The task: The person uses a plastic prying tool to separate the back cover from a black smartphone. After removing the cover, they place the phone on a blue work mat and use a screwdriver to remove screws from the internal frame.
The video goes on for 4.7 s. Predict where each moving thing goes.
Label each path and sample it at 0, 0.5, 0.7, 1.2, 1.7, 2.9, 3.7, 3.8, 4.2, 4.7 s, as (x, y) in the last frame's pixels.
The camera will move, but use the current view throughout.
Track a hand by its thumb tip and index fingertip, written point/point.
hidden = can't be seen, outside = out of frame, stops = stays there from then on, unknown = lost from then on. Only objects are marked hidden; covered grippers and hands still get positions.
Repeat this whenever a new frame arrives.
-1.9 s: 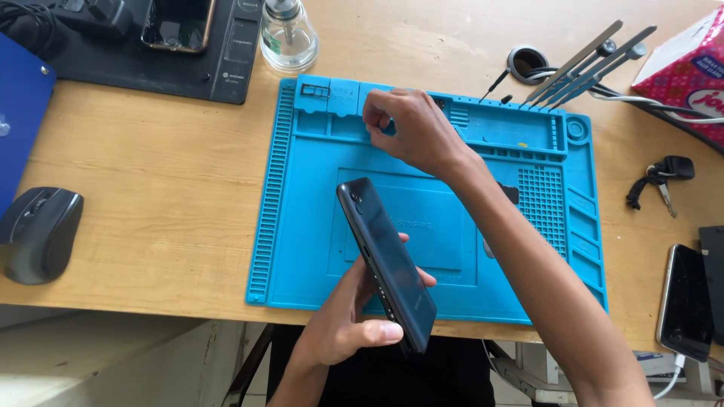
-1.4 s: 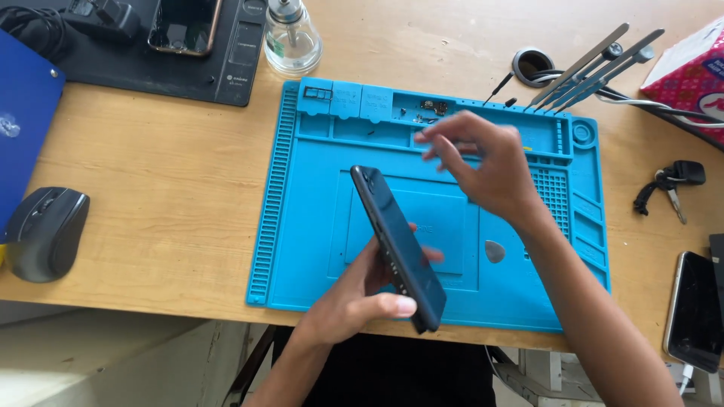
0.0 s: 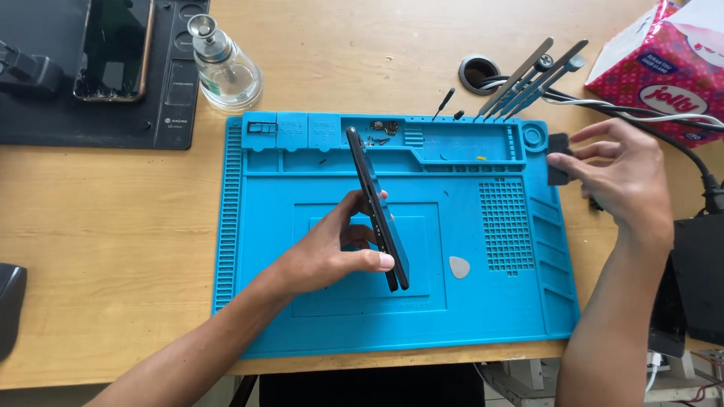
black smartphone: (373, 210) (393, 230) (393, 231) (390, 231) (390, 229) (341, 207) (257, 163) (211, 148) (185, 138) (249, 158)
black phone back cover: (381, 209) (401, 228) (401, 230) (404, 231) (415, 215) (449, 198) (449, 198) (449, 198) (449, 198) (450, 205)
flat black prying tool: (559, 159) (538, 172) stops
small black side button strip: hidden hidden hidden hidden hidden (389, 222) (349, 184) (344, 179) (325, 160) hidden
left hand: (388, 258)/(388, 199) (410, 285)/(393, 187) (414, 277)/(396, 190) (409, 278)/(395, 195) (406, 271)/(394, 191) (319, 173)/(380, 170) (161, 137)/(297, 109) (106, 131)/(246, 88) (80, 126)/(205, 75) (163, 126)/(285, 118)
right hand: (544, 161)/(566, 149) (458, 201)/(461, 153) (403, 258)/(395, 183) (409, 261)/(402, 192) (442, 233)/(439, 175) (412, 219)/(402, 202) (386, 219)/(373, 208) (370, 202)/(359, 190) (334, 159)/(324, 157) (445, 231)/(463, 186)

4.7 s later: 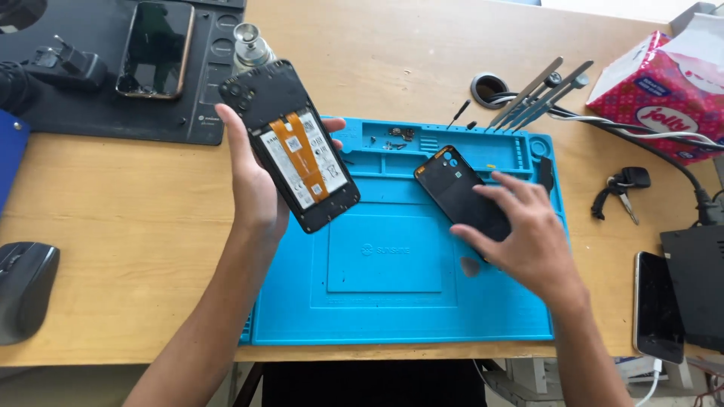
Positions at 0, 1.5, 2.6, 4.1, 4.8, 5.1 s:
black smartphone: (290, 147) (390, 255) (389, 249) (393, 251) stops
black phone back cover: (466, 201) (583, 225) stops
gray plastic opening pick: (469, 267) hidden (466, 266) (469, 262) (499, 224) (541, 149)
left hand: (220, 112)/(322, 114) (385, 234)/(395, 206) (366, 284)/(384, 219) (379, 287)/(386, 222) (373, 293)/(390, 225) (374, 286)/(394, 221)
right hand: (458, 229)/(475, 188) (421, 293)/(418, 230) (470, 280)/(468, 268) (471, 272)/(465, 244) (505, 229)/(493, 221) (539, 154)/(544, 141)

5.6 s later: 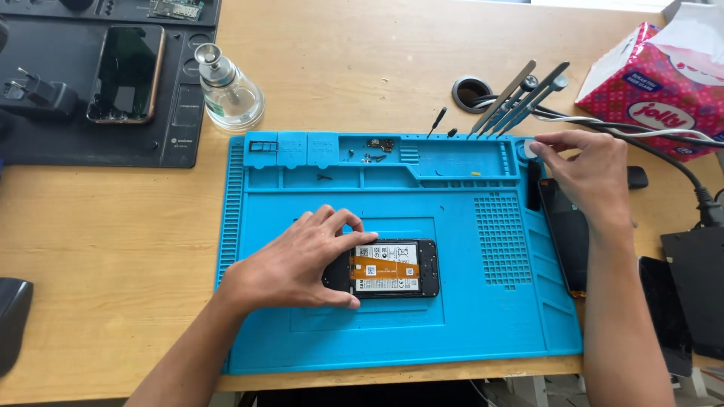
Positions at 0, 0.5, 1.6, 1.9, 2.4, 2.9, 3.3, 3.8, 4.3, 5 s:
black smartphone: (378, 269) (375, 271) (377, 271) (397, 269) (386, 265) (382, 267) stops
silver screwdriver with black cap: (508, 106) (502, 107) (544, 110) (437, 170) (356, 217) (358, 217) (358, 220) (357, 230) (357, 228) (365, 240)
left hand: (359, 310)/(377, 239) (360, 259)/(367, 233) (311, 286)/(334, 235) (334, 279)/(353, 239) (344, 243)/(347, 233) (346, 245)/(353, 232) (346, 243)/(354, 235) (341, 241)/(356, 236) (345, 248)/(358, 234) (347, 254)/(360, 237)
right hand: (532, 144)/(533, 138) (490, 132)/(505, 109) (508, 121)/(513, 121) (415, 205)/(450, 133) (357, 245)/(368, 195) (361, 247)/(374, 196) (356, 250)/(374, 202) (347, 252)/(374, 218) (348, 250)/(374, 218) (333, 259)/(377, 225)

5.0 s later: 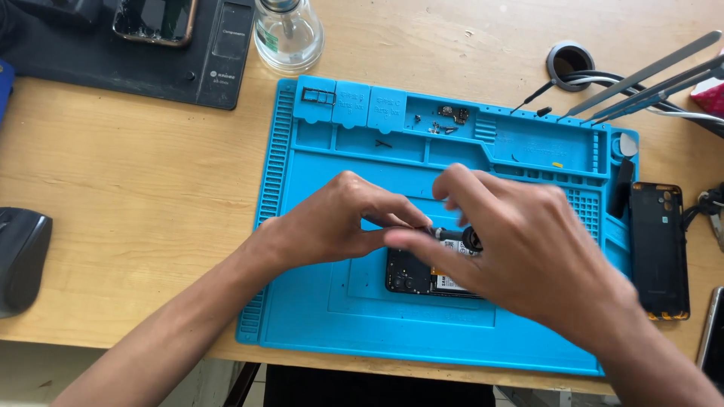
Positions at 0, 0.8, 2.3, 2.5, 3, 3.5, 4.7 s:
silver screwdriver with black cap: (454, 236) hidden hidden hidden hidden (432, 232) (590, 175)
left hand: (412, 242)/(431, 225) (406, 282)/(407, 228) (397, 236)/(400, 233) (398, 236)/(397, 234) (398, 234)/(403, 230) (401, 235)/(401, 232) (447, 160)/(450, 157)
right hand: (400, 247)/(457, 215) (384, 226)/(470, 236) (420, 260)/(410, 235) (414, 238)/(440, 240) (450, 230)/(416, 241) (438, 238)/(398, 234) (575, 182)/(604, 164)

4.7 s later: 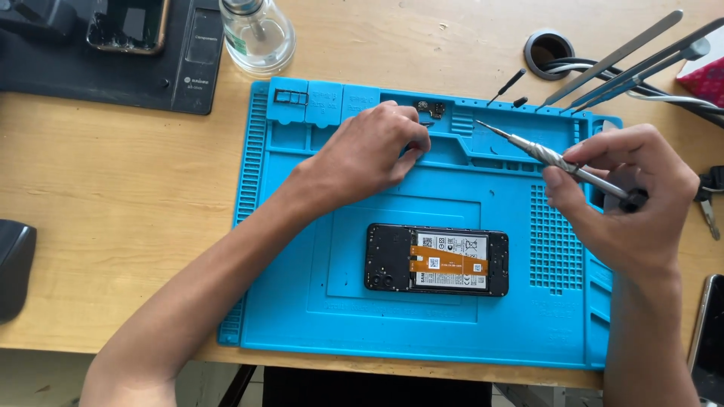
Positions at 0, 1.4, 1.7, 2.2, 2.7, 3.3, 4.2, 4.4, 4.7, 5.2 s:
silver screwdriver with black cap: (560, 164) (459, 209) (468, 217) (444, 228) (446, 219) (430, 227) (418, 225) (432, 228) (452, 232) (425, 222)
left hand: (422, 154)/(426, 152) (409, 231)/(417, 223) (403, 220)/(419, 216) (416, 238)/(427, 229) (414, 231)/(416, 227) (422, 243)/(416, 223) (426, 244)/(441, 186) (436, 243)/(437, 188) (396, 230)/(419, 211) (414, 238)/(418, 219)
right hand: (545, 171)/(573, 152) (438, 233)/(474, 200) (428, 235)/(476, 207) (414, 243)/(459, 232) (420, 229)/(480, 244) (405, 248)/(448, 216) (424, 262)/(397, 208) (416, 242)/(426, 223) (418, 244)/(430, 219) (435, 230)/(435, 226)

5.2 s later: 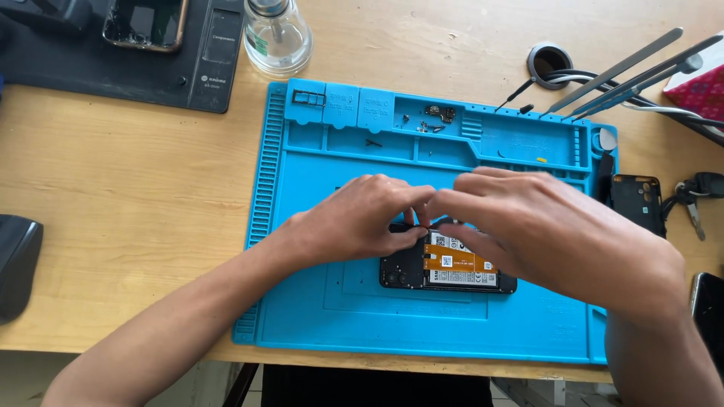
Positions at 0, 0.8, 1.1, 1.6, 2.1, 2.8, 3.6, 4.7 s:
silver screwdriver with black cap: (446, 220) (569, 213) (584, 169) (622, 151) (622, 155) (453, 237) (436, 231) hidden
left hand: (428, 238)/(432, 219) (430, 242)/(450, 207) (418, 255)/(438, 219) (441, 152)/(447, 138) (417, 140)/(440, 140) (418, 250)/(427, 244) (401, 251)/(416, 242) (392, 240)/(385, 243)
right hand: (455, 229)/(456, 224) (524, 245)/(529, 218) (587, 173)/(605, 157) (634, 143)/(654, 143) (618, 151)/(663, 141) (424, 258)/(474, 206) (422, 254)/(462, 214) (377, 231)/(455, 243)

